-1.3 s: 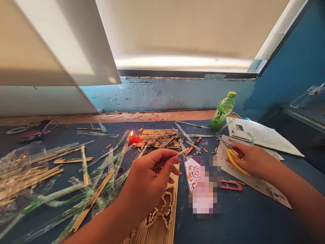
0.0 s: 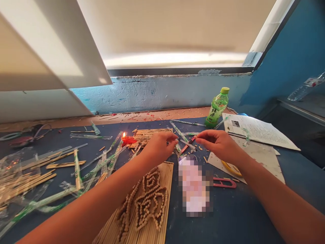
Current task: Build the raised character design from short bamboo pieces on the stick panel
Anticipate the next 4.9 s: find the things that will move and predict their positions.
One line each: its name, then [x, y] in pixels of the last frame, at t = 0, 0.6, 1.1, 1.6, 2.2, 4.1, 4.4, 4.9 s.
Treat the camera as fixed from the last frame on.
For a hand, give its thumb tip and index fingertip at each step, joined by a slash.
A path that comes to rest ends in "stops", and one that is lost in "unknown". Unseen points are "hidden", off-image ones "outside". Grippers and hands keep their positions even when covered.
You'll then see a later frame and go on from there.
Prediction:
translucent glue stick: hidden [188, 144] [188, 144] [187, 144] [168, 120] [135, 133] [135, 132] [154, 136]
left hand: [179, 142]/[179, 140] [170, 156]/[171, 156] [142, 213]/[154, 213] [140, 194]/[148, 194] [134, 185]/[137, 181] [129, 169]/[131, 171] [128, 168]/[129, 172] [127, 161]/[128, 168]
right hand: [195, 141]/[195, 141] [194, 144]/[195, 146] [205, 149]/[202, 148] [195, 147]/[193, 146] [174, 120]/[175, 125] [137, 134]/[138, 131] [136, 133]/[138, 131] [158, 134]/[162, 141]

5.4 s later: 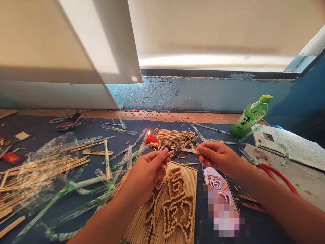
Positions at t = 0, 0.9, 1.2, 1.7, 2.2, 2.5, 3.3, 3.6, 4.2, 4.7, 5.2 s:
translucent glue stick: [190, 150] [189, 153] [188, 154] [195, 141] [195, 144] hidden hidden hidden hidden hidden hidden
short bamboo piece: [170, 154] [171, 154] [172, 154] [171, 155] [175, 160] [179, 165] [185, 203] [183, 225] [180, 224] stops
left hand: [172, 151]/[170, 158] [170, 152]/[169, 161] [171, 152]/[171, 161] [171, 152]/[170, 160] [175, 160]/[172, 161] [177, 166]/[177, 167] [168, 162]/[169, 167] [170, 166]/[172, 169] stops
right hand: [197, 149]/[199, 157] [196, 151]/[197, 159] [195, 151]/[198, 160] [201, 143]/[197, 141] [199, 145]/[198, 146] [196, 154]/[191, 148] [194, 208]/[187, 210] [191, 230]/[185, 234] [188, 228]/[184, 233] stops

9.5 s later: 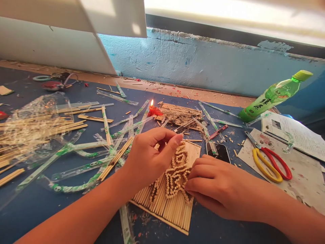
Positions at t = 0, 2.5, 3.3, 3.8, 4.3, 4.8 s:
left hand: [180, 139]/[180, 143] [186, 187]/[189, 202] [193, 193]/[184, 200] [172, 147]/[173, 147] [174, 152]/[176, 157] [179, 145]/[185, 141]
right hand: [193, 193]/[189, 195] [189, 204]/[197, 202] [194, 196]/[203, 200] [198, 167]/[185, 162] [196, 170]/[184, 171] [277, 54]/[271, 43]

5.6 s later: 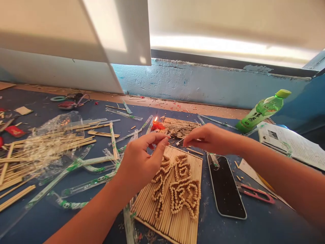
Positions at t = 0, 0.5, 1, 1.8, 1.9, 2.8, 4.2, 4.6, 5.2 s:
left hand: [169, 142]/[169, 142] [196, 165]/[195, 141] [178, 143]/[183, 141] [177, 143]/[177, 142] [187, 149]/[189, 140] unknown
right hand: [189, 144]/[185, 148] [219, 46]/[219, 45] [203, 142]/[189, 137] [201, 147]/[203, 154] [204, 126]/[204, 132] [199, 137]/[191, 132] [194, 162]/[190, 156] [192, 157]/[189, 158] [205, 150]/[215, 157]

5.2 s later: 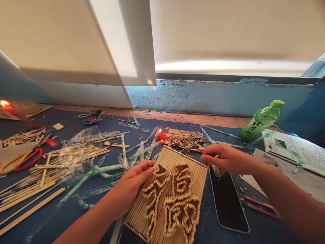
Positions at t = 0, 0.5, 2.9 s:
bamboo stick panel with raised character: [170, 197] [160, 184] [150, 180]
left hand: [161, 169]/[159, 167] [146, 162]/[145, 155] [126, 168]/[127, 158]
right hand: [202, 159]/[212, 166] [224, 117]/[229, 130] [171, 145]/[153, 149]

